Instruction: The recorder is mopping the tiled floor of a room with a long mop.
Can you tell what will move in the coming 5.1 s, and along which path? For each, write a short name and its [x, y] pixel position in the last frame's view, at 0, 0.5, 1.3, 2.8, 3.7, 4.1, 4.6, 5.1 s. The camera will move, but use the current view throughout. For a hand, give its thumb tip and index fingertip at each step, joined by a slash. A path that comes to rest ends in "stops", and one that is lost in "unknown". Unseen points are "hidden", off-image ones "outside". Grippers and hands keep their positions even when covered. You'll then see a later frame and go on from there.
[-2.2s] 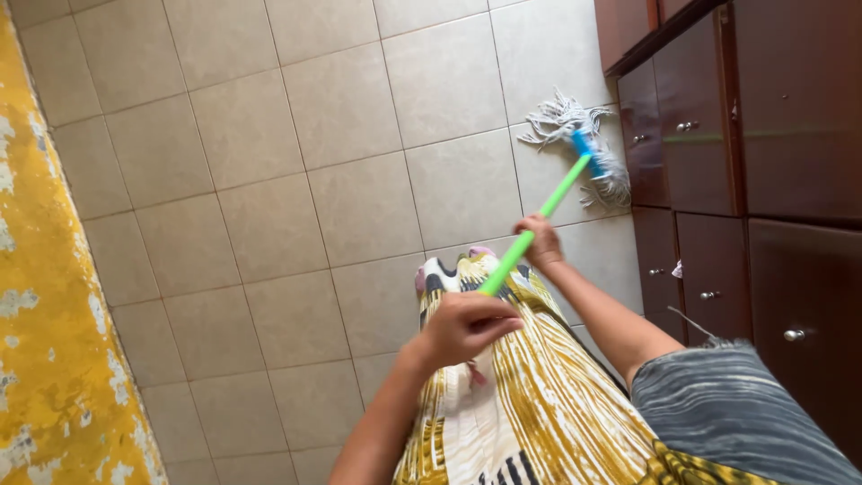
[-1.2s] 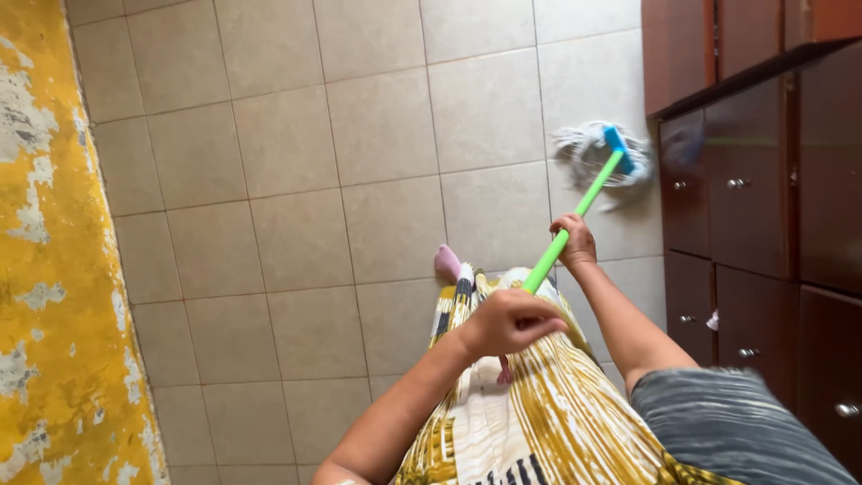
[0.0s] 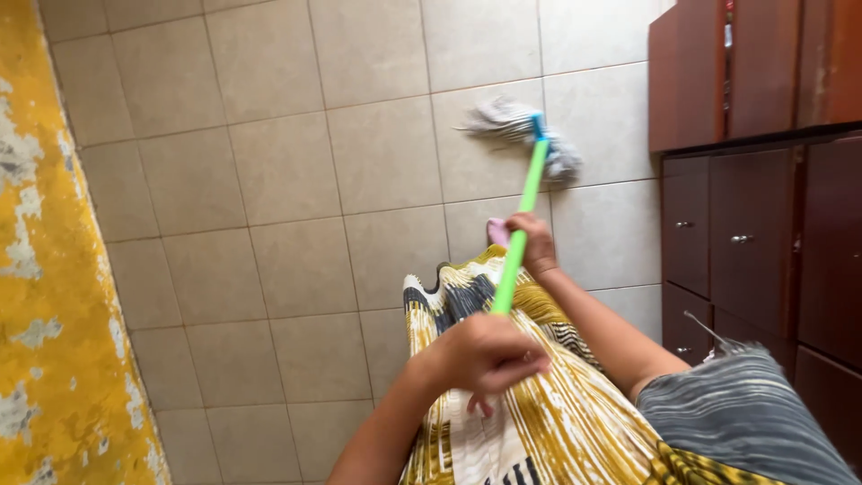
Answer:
string mop with green handle and blue head clamp: [532, 186] [497, 177] [573, 115] [553, 60] [625, 56] [626, 140] [658, 87] [510, 131]
left hand: [544, 370]/[541, 364] [476, 332]/[476, 323] [597, 266]/[594, 259] [630, 173]/[630, 162] [699, 193]/[688, 189] [753, 262]/[734, 251] [727, 226]/[710, 221] [574, 270]/[569, 265]
right hand: [511, 228]/[508, 228] [461, 244]/[454, 240] [543, 179]/[539, 177] [519, 136]/[517, 135] [570, 130]/[567, 129] [563, 212]/[565, 209] [599, 148]/[596, 152] [463, 208]/[461, 209]

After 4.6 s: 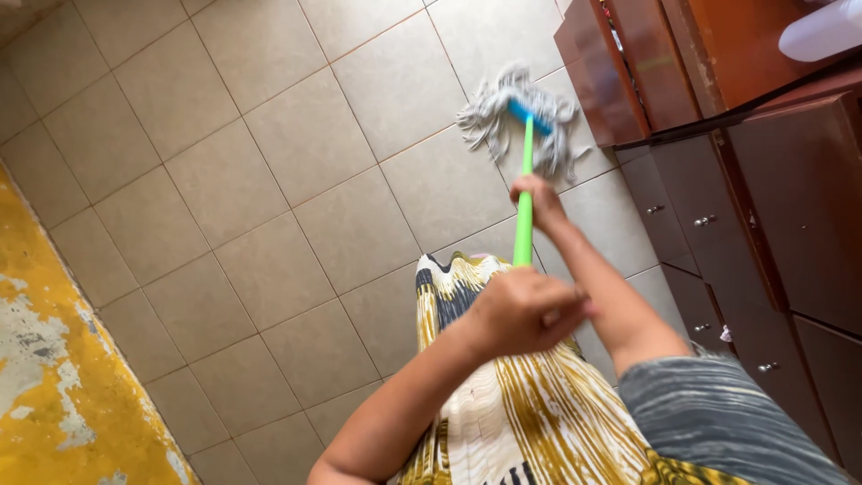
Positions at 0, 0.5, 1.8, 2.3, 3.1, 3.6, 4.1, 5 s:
string mop with green handle and blue head clamp: [528, 156] [410, 239] [323, 249] [260, 234] [396, 17] [455, 47] outside outside
left hand: [591, 317]/[576, 315] [456, 415]/[450, 411] [284, 454]/[283, 449] [279, 379]/[276, 374] [410, 132]/[407, 127] [460, 96]/[452, 84] [485, 48]/[470, 54] [489, 6]/[480, 12]
right hand: [518, 196]/[516, 201] [414, 291]/[412, 293] [350, 306]/[344, 306] [315, 285]/[309, 284] [416, 121]/[419, 114] [463, 151]/[462, 144] [468, 61]/[469, 73] [476, 48]/[476, 52]

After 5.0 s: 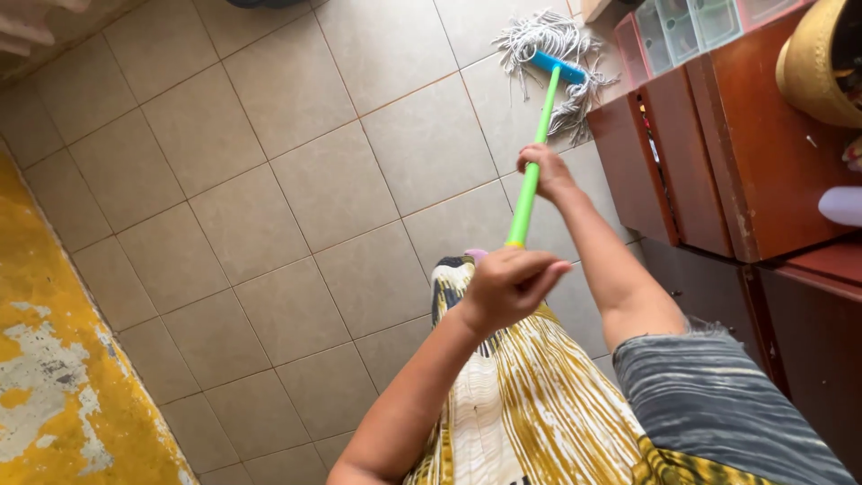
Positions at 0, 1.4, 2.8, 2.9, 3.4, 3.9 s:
string mop with green handle and blue head clamp: [545, 117] [351, 309] [264, 299] [263, 334] [241, 291] [279, 272]
left hand: [570, 272]/[560, 270] [444, 446]/[431, 435] outside/[265, 483] outside [216, 467]/[220, 462] [239, 443]/[244, 438]
right hand: [523, 168]/[522, 173] [395, 348]/[389, 347] [338, 334]/[331, 336] [337, 369]/[332, 369] [323, 313]/[318, 314] [343, 303]/[337, 301]

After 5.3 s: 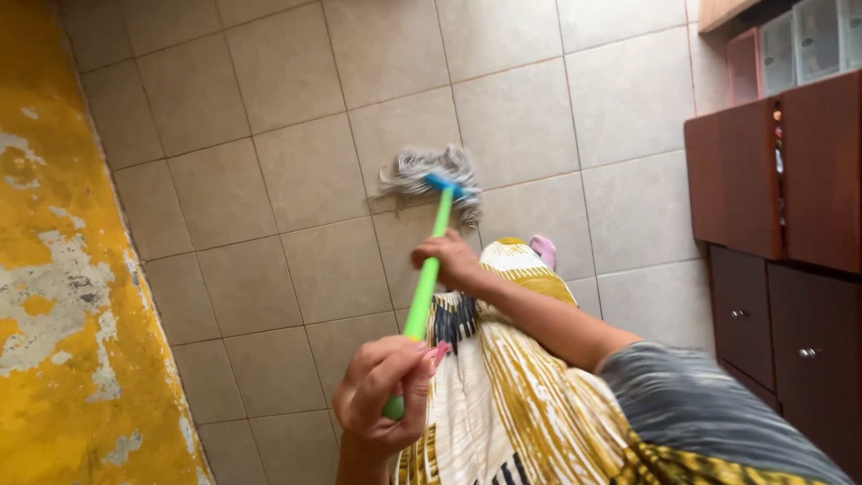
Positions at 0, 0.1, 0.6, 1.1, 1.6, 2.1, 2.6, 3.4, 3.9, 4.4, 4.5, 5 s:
string mop with green handle and blue head clamp: [443, 217] [487, 207] [507, 197] [491, 191] [689, 97] [554, 123] [676, 80] [485, 113] [680, 70] [504, 80] [467, 85] [604, 81]
left hand: [423, 355]/[414, 347] [454, 336]/[445, 320] [392, 341]/[411, 342] [492, 326]/[494, 319] [662, 203]/[684, 190] [643, 220]/[662, 201] [724, 205]/[752, 187] [566, 228]/[582, 199] [668, 180]/[688, 164] [528, 202]/[537, 183] [541, 191]/[552, 167] [660, 214]/[680, 193]
right hand: [421, 266]/[417, 264] [457, 247]/[455, 246] [441, 243]/[439, 233] [453, 257]/[446, 252] [610, 164]/[608, 160] [501, 208]/[498, 207] [618, 160]/[616, 155] [469, 200]/[465, 196] [631, 138]/[626, 133] [469, 174]/[464, 170] [448, 174]/[444, 173] [573, 165]/[570, 159]

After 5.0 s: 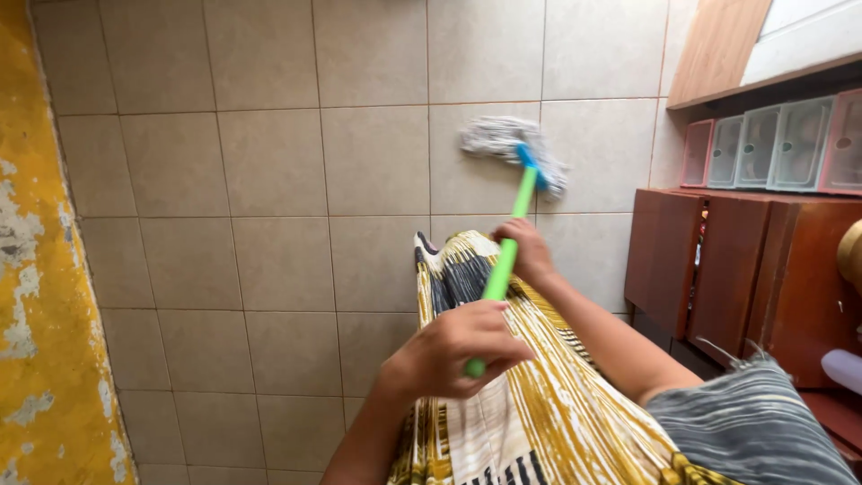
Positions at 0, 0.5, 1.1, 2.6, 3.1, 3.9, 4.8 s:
string mop with green handle and blue head clamp: [524, 198] [496, 202] [479, 207] [598, 189] [429, 227] [572, 160] [539, 196]
left hand: [514, 365]/[528, 358] [405, 355]/[415, 349] [483, 404]/[502, 397] [558, 334]/[546, 335] [465, 424]/[465, 421] [538, 313]/[541, 312] [555, 407]/[574, 402]
right hand: [501, 243]/[499, 239] [445, 247]/[444, 245] [452, 257]/[451, 252] [543, 224]/[545, 217] [409, 276]/[401, 273] [537, 209]/[532, 205] [492, 245]/[492, 243]

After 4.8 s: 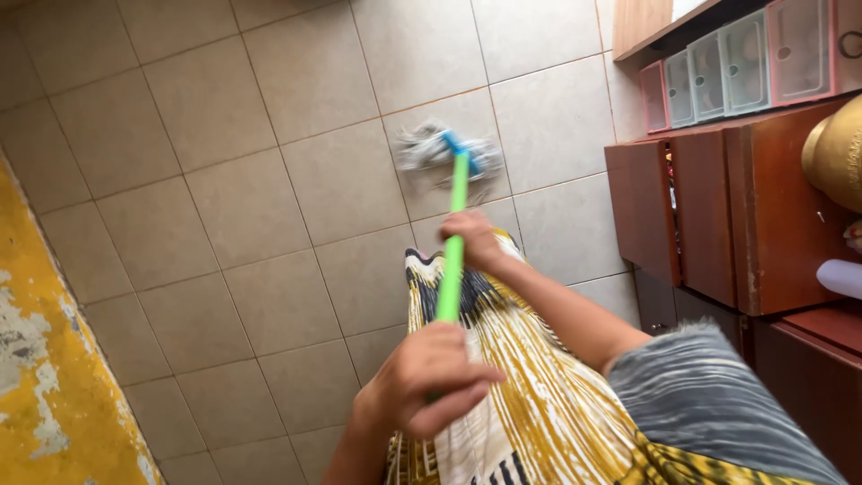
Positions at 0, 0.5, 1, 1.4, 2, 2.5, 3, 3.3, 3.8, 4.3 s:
string mop with green handle and blue head clamp: [459, 189] [545, 146] [390, 221] [511, 184] [358, 236] [422, 191] [429, 205] [316, 249] [453, 177] [349, 215]
left hand: [481, 387]/[496, 379] [520, 297]/[529, 291] [503, 379]/[513, 362] [525, 371]/[538, 369] [415, 400]/[421, 384] [438, 392]/[449, 386] [344, 364]/[358, 355] [326, 410]/[330, 397] [407, 339]/[414, 338] [223, 397]/[234, 379]
right hand: [447, 242]/[446, 240] [509, 196]/[502, 191] [400, 275]/[395, 273] [494, 235]/[491, 233] [370, 284]/[368, 284] [434, 245]/[430, 241] [414, 251]/[410, 252] [340, 296]/[335, 297] [455, 221]/[451, 219] [337, 268]/[331, 271]

